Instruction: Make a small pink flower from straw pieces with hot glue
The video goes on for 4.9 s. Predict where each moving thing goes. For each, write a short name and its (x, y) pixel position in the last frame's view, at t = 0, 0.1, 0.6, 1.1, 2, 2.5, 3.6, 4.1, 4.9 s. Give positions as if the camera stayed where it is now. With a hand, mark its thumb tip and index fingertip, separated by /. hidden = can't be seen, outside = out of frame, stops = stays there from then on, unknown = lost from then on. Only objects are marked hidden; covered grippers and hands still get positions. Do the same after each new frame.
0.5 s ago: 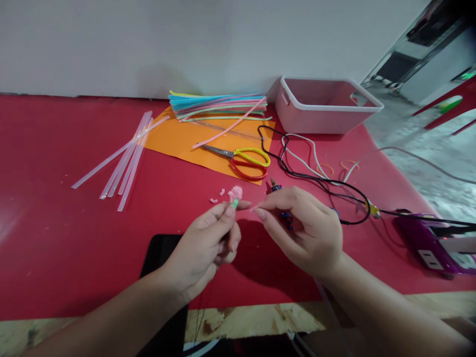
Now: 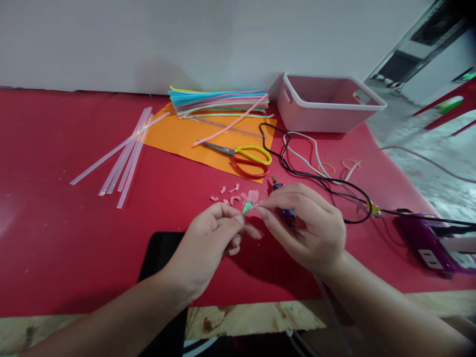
pink flower with green base on wire stem: (251, 201) (250, 201) (252, 203) (252, 203) (253, 203) (253, 204) (251, 201) (256, 200) (209, 173)
left hand: (244, 216)/(238, 222) (245, 216)/(237, 224) (250, 222)/(240, 228) (249, 223)/(239, 230) (250, 224)/(238, 229) (252, 224)/(240, 231) (247, 219)/(235, 229) (250, 220)/(241, 225) (213, 190)/(212, 195)
right hand: (264, 212)/(262, 209) (265, 212)/(263, 209) (264, 213)/(261, 209) (265, 213)/(260, 210) (267, 212)/(262, 214) (266, 214)/(265, 212) (270, 215)/(267, 205) (273, 214)/(267, 206) (255, 207)/(246, 205)

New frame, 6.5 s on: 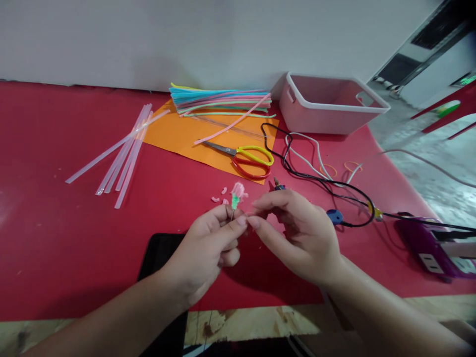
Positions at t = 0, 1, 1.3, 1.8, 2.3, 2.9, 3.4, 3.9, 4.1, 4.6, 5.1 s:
pink flower with green base on wire stem: (237, 193) (248, 204) (249, 204) (251, 207) (253, 207) (252, 209) (241, 201) (241, 202) (244, 203) (246, 205) (248, 206)
small pink petal piece: (248, 215) (260, 206) (256, 209) (253, 212) (256, 214) (255, 216) hidden hidden hidden hidden hidden
right hand: (254, 222)/(255, 213) (267, 208)/(267, 207) (265, 210)/(264, 213) (260, 218)/(258, 215) (263, 221)/(260, 213) (262, 222)/(259, 217) (265, 219)/(261, 208) (261, 215)/(254, 208) (258, 214)/(251, 209) (260, 214)/(254, 211) (264, 212)/(257, 212)

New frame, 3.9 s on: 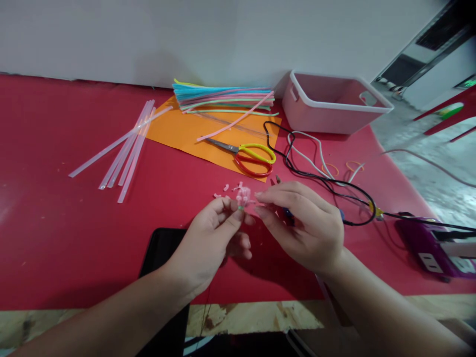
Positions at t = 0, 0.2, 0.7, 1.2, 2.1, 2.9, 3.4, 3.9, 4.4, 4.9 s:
pink flower with green base on wire stem: (244, 197) (247, 199) (249, 200) (250, 201) (253, 202) (260, 205) (260, 206) (232, 186) (235, 183) (239, 186)
blue hot glue gun: (289, 213) (289, 213) (289, 213) (289, 213) (289, 213) (289, 213) (289, 213) (289, 213) (312, 198) (319, 197)
left hand: (248, 209)/(241, 213) (251, 212)/(241, 216) (248, 215)/(243, 218) (250, 216)/(245, 218) (254, 217)/(246, 219) (262, 220)/(249, 224) (259, 221)/(249, 222) (238, 198)/(232, 205) (235, 201)/(231, 202) (236, 204)/(235, 205)
right hand: (264, 210)/(257, 202) (261, 209)/(254, 203) (263, 210)/(257, 206) (267, 207)/(260, 207) (268, 207)/(264, 210) (265, 217)/(268, 209) (267, 220)/(269, 218) (306, 215)/(305, 201) (321, 211)/(305, 193) (298, 211)/(299, 210)

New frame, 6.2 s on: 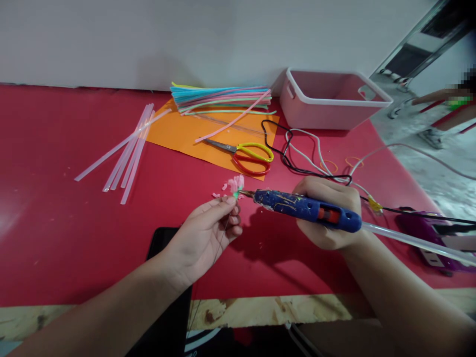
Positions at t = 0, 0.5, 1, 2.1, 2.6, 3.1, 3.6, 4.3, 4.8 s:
pink flower with green base on wire stem: (237, 185) (238, 186) (238, 187) (237, 185) (197, 167) (195, 168) (206, 170) (225, 177) (227, 176)
blue hot glue gun: (305, 207) (306, 207) (308, 206) (295, 203) (278, 193) (307, 197) stops
left hand: (233, 202)/(233, 206) (235, 202)/(234, 206) (234, 202)/(234, 207) (232, 200)/(230, 203) (203, 184)/(203, 187) (201, 183)/(201, 187) (209, 185)/(211, 192) (247, 206)/(238, 205) (252, 213)/(237, 213)
right hand: (301, 215)/(301, 212) (303, 216)/(306, 214) (304, 214)/(309, 213) (298, 209)/(290, 200) (300, 190)/(283, 183) (231, 196)/(227, 199) (240, 189)/(232, 193) (257, 211)/(253, 202) (261, 210)/(254, 216)

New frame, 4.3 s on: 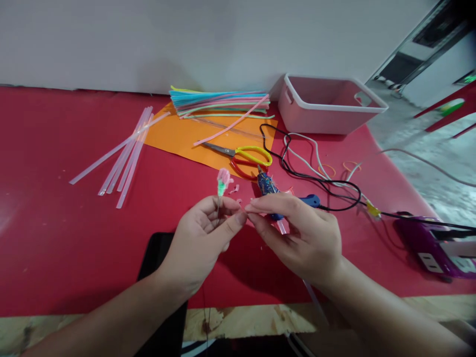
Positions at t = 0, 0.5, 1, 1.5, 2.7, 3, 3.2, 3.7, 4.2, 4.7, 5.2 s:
pink flower with green base on wire stem: (223, 181) (225, 180) (219, 183) (227, 193) (247, 205) (248, 206) (248, 206) (250, 207) (254, 208) (254, 210) (256, 247)
small pink petal piece: (247, 209) (250, 217) (247, 214) (252, 210) (255, 209) (254, 208) (255, 208) (257, 211) (263, 214) hidden hidden
left hand: (245, 211)/(237, 210) (251, 219)/(235, 218) (250, 216)/(227, 219) (231, 206)/(230, 223) (247, 218)/(236, 226) (246, 220)/(236, 228) (247, 220)/(237, 228) (250, 223)/(239, 231) (255, 224)/(240, 232) (248, 218)/(237, 224) (251, 244)/(243, 244)
right hand: (256, 217)/(252, 208) (260, 216)/(253, 222) (260, 217)/(250, 215) (266, 209)/(258, 211) (265, 212)/(259, 213) (263, 211)/(258, 212) (264, 210)/(258, 213) (265, 212)/(260, 217) (269, 215)/(265, 216) (276, 213)/(275, 197) (276, 213)/(267, 208)

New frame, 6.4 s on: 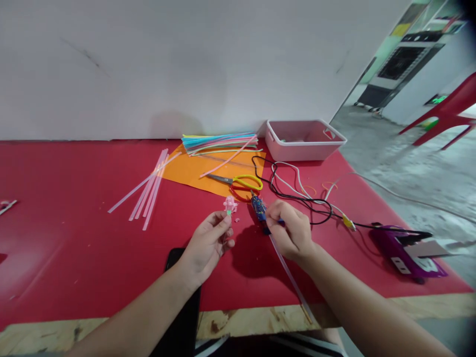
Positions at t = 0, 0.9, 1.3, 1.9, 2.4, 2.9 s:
pink flower with green base on wire stem: (230, 205) (228, 202) (227, 209) (216, 224) (214, 225) (212, 218)
left hand: (235, 218)/(224, 218) (234, 216)/(223, 215) (231, 224)/(223, 224) (217, 239)/(212, 246) (219, 240)/(212, 244) (211, 233)/(207, 239)
right hand: (269, 221)/(278, 228) (273, 214)/(276, 223) (262, 216)/(270, 219) (279, 219)/(267, 209) (284, 207)/(277, 205) (230, 227)/(231, 227)

